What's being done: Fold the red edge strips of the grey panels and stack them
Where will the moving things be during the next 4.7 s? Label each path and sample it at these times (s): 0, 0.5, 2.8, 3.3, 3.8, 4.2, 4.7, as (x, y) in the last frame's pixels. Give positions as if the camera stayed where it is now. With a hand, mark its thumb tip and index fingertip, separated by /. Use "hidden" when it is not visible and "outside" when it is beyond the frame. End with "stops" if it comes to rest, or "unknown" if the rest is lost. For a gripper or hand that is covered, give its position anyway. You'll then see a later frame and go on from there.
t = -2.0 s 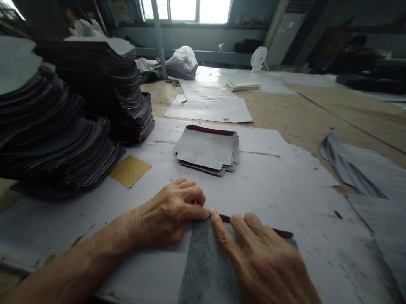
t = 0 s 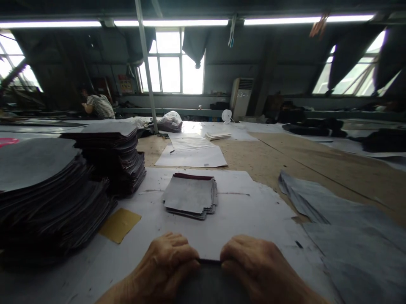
grey panel with red backing: (211, 289) (189, 229) (186, 193) stops
grey panel with red backing: (362, 262) (362, 262) outside outside outside outside outside
left hand: (194, 262)/(197, 271) (174, 186)/(174, 190) outside (290, 229)/(311, 265) (219, 261)/(227, 256) (216, 254)/(228, 264) (209, 264)/(226, 267)
right hand: (233, 260)/(227, 273) (213, 190)/(220, 196) unknown

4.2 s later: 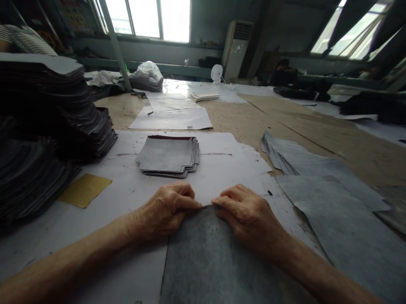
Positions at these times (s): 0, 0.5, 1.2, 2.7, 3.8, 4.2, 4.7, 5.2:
grey panel with red backing: (209, 258) (202, 252) (196, 248) (194, 241) (262, 249) (263, 243) (265, 244) (250, 246)
left hand: (193, 206)/(205, 213) (186, 215)/(203, 216) (170, 208)/(188, 209) (165, 253)/(184, 241) (237, 212)/(254, 209) (240, 216)/(256, 211) (240, 221)/(255, 216) (213, 214)/(239, 209)
right hand: (219, 208)/(210, 205) (220, 216)/(211, 215) (212, 216)/(200, 216) (200, 223)/(183, 210) (271, 239)/(249, 218) (272, 239)/(249, 217) (277, 238)/(258, 214) (277, 241)/(251, 213)

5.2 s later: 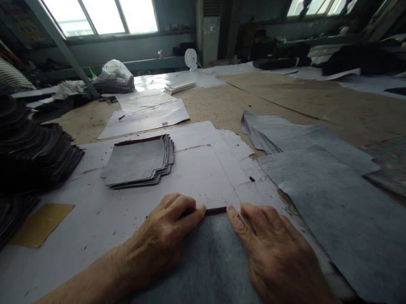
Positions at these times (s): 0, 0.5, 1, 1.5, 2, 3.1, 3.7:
grey panel with red backing: (206, 266) (200, 267) (195, 285) (184, 278) (188, 280) (189, 272) (151, 220)
left hand: (183, 220)/(211, 209) (181, 221)/(195, 199) (185, 221)/(182, 222) (172, 215)/(183, 198) (183, 242)/(199, 231) (185, 230)/(191, 201) (129, 181)/(132, 189)
right hand: (257, 236)/(228, 209) (254, 227)/(230, 208) (232, 215)/(222, 201) (217, 217)/(205, 204) (217, 231)/(203, 214) (210, 208)/(210, 208) (172, 164)/(182, 173)

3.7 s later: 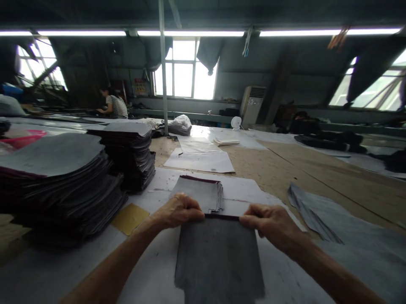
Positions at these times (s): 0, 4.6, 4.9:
grey panel with red backing: (218, 258) (192, 190) (192, 190)
grey panel with red backing: (365, 270) outside outside
left hand: (205, 215)/(200, 222) (239, 273)/(245, 260) (238, 268)/(249, 263)
right hand: (241, 216)/(248, 226) outside (260, 264)/(250, 254)

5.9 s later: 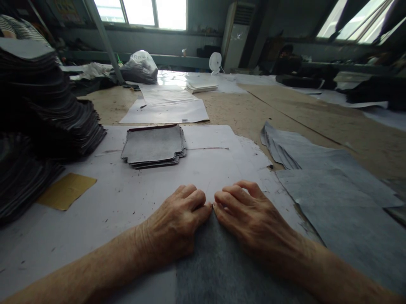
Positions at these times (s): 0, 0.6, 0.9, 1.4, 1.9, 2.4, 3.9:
grey panel with red backing: (219, 260) (213, 259) (209, 256) (212, 255) (216, 243) (226, 244) (232, 242)
left hand: (199, 215)/(211, 219) (175, 214)/(197, 210) (173, 218)/(194, 210) (164, 221)/(184, 211) (175, 189)/(177, 191) (235, 198)/(244, 196) (216, 206)/(245, 197)
right hand: (223, 212)/(214, 212) (221, 213)/(204, 204) (217, 214)/(200, 206) (216, 212)/(199, 206) (280, 218)/(260, 206) (281, 228)/(256, 209) (274, 224)/(249, 198)

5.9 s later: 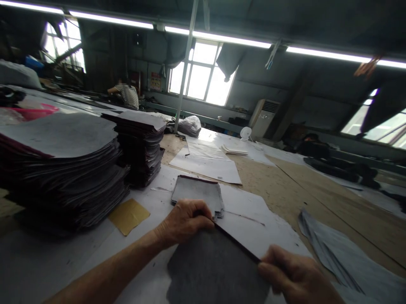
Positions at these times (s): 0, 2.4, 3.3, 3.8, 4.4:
grey panel with red backing: (216, 270) (198, 197) stops

